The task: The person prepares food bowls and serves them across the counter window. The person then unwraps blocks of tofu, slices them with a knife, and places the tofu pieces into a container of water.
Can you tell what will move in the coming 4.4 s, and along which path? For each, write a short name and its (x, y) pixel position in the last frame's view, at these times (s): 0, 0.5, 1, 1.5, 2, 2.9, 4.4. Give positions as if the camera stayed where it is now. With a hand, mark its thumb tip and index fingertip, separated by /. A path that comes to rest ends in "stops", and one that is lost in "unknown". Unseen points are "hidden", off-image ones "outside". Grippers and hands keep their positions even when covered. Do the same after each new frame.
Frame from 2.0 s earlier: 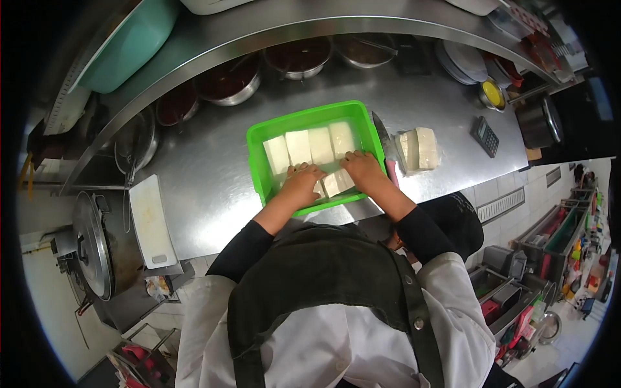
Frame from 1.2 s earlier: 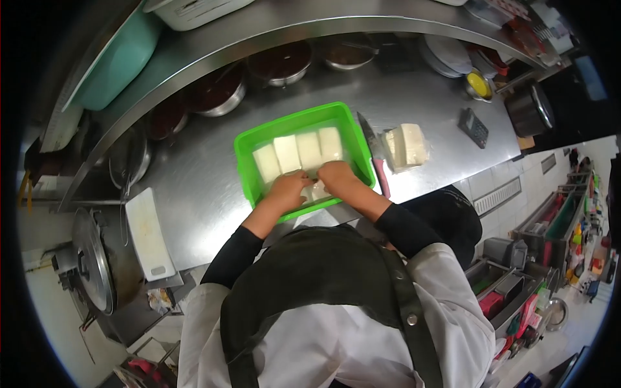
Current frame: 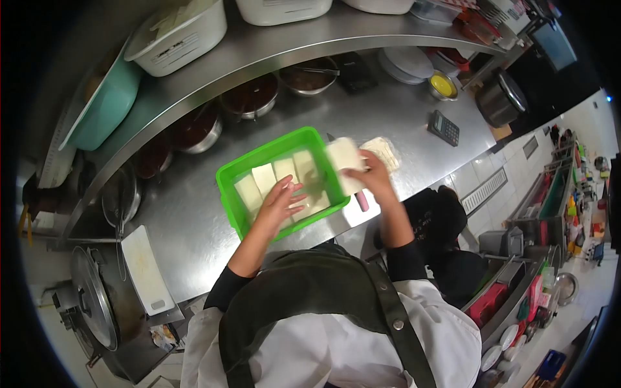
knife with pink handle: (360, 197) (358, 171) (369, 186) (253, 176) (258, 176) (273, 185) (378, 153)
white tofu block: (346, 163) (248, 195) (235, 210) (249, 169) (254, 167) (259, 165) (260, 176)
left hand: (286, 184)/(292, 178) (223, 184)/(256, 174) (228, 193)/(247, 187) (225, 159)/(256, 154) (228, 155)/(259, 151) (231, 152)/(264, 146) (254, 176)/(271, 161)
right hand: (343, 172)/(351, 155) (357, 183)/(360, 180) (364, 187)/(371, 175) (271, 203)/(277, 195) (273, 201)/(279, 194) (277, 202)/(285, 191) (377, 167)/(382, 160)

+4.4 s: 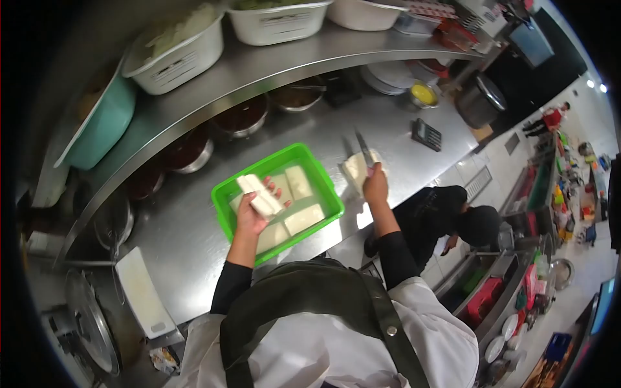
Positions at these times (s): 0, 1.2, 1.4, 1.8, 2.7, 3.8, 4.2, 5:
white tofu block: (259, 195) (272, 219) (273, 225) (265, 219) (268, 225) (265, 231) (266, 233) (268, 236)
white tofu slice: hidden (302, 210) (301, 219) (295, 208) (294, 221) (275, 226) (271, 229) hidden
left hand: (254, 195)/(268, 179) (271, 237)/(267, 209) (272, 244)/(269, 214) (263, 237)/(255, 201) (264, 244)/(261, 209) (259, 236)/(260, 219) (257, 238)/(260, 221) (204, 225)/(198, 215)
right hand: (369, 175)/(373, 168) (304, 210)/(298, 202) (302, 218)/(296, 212) (307, 211)/(295, 206) (309, 226)/(289, 215) (279, 232)/(268, 216) (275, 237)/(266, 221) (239, 210)/(236, 207)

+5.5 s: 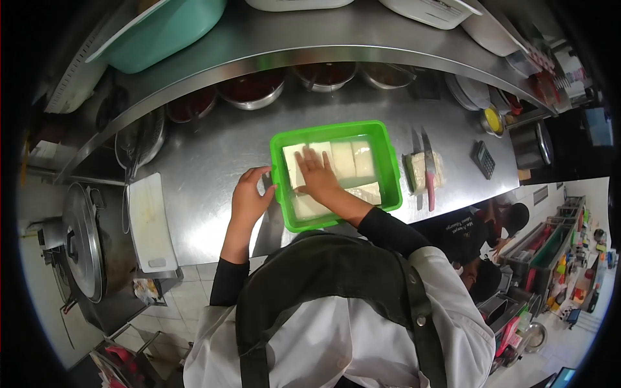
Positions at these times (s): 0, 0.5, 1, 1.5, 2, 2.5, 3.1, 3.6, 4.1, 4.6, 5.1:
knife with pink handle: (430, 168) (430, 168) (434, 164) (448, 166) (469, 165) (477, 171) (413, 170) (335, 361) hidden hidden hidden
tofu in clear plastic wrap: (425, 172) (425, 172) (425, 172) (425, 172) (432, 178) (390, 195) (280, 233) (213, 321) (172, 363) (154, 368) (148, 371)
left hand: (273, 186)/(269, 170) (299, 195)/(299, 173) (306, 189)/(310, 173) (324, 192)/(327, 173) (358, 203)/(363, 190) (369, 194)/(381, 178) (260, 248)/(271, 221) (191, 332)/(195, 305) (167, 378)/(159, 361) (156, 379)/(147, 370) (153, 382)/(146, 375)
right hand: (297, 190)/(296, 155) (319, 192)/(316, 172) (419, 189)/(426, 176) (444, 178)/(449, 179) (450, 173)/(458, 174) (437, 204)/(453, 201) (414, 184)/(422, 184) (182, 323)/(168, 315) (155, 376)/(150, 377) (134, 372)/(131, 371) (131, 376)/(128, 375)

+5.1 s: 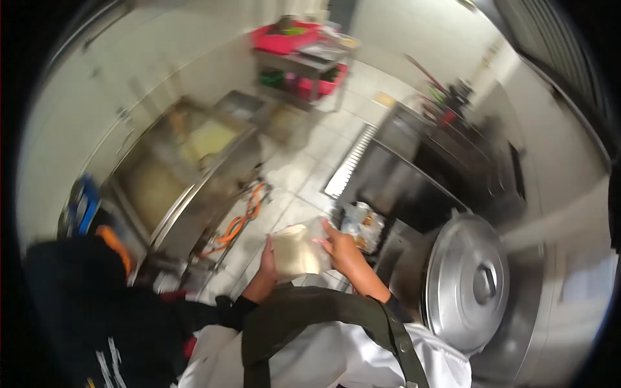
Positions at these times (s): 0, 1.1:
tofu in clear plastic wrap: (298, 252) (337, 177)
left hand: (276, 236)/(294, 230) (328, 149)/(342, 156)
right hand: (319, 241)/(323, 224) (341, 170)/(352, 174)

